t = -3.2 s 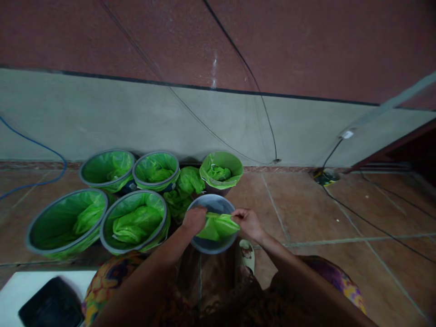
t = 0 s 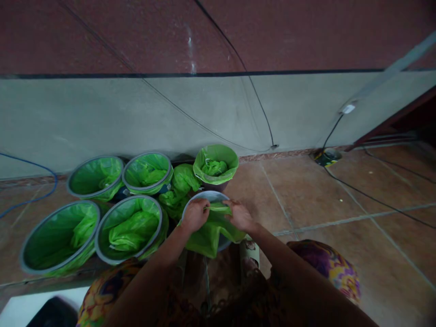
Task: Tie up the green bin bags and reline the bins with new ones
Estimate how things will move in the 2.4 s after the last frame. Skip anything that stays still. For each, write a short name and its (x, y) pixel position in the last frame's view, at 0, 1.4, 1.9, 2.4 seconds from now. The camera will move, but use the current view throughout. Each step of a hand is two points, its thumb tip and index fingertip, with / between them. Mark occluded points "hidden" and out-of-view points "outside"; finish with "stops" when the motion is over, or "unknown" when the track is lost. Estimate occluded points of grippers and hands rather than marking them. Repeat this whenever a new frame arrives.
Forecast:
green bin bag: (214, 230) (219, 230) (218, 233) (219, 237)
left hand: (206, 210)/(209, 210) (195, 204)/(198, 202) (184, 216)/(186, 211) (184, 211)/(183, 207)
right hand: (227, 217)/(223, 206) (229, 215)/(230, 203) (248, 208)/(245, 210) unknown

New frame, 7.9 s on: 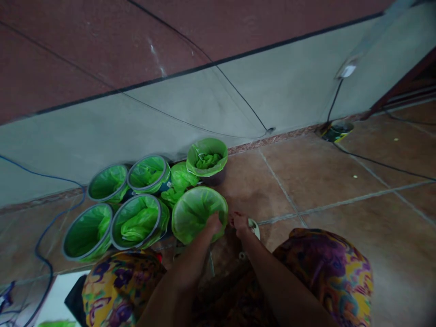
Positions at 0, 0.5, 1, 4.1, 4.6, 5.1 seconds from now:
green bin bag: (199, 214) (199, 215) (199, 216) (208, 212) (207, 218) (207, 216)
grey-blue plastic bin: (200, 219) (200, 219) (200, 219) (210, 217) stops

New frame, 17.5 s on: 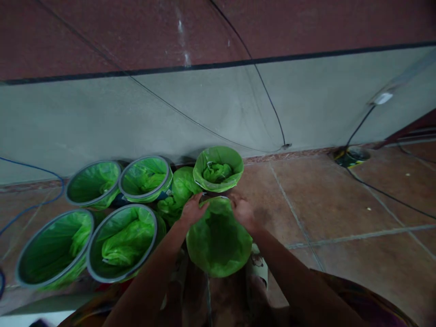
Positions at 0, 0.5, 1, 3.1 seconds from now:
left hand: (207, 203)/(202, 194) (205, 209)/(204, 207) (210, 212)/(206, 197) (206, 217)/(199, 202)
right hand: (232, 203)/(230, 197) (219, 205)/(219, 205) (242, 220)/(245, 216) (243, 220)/(245, 216)

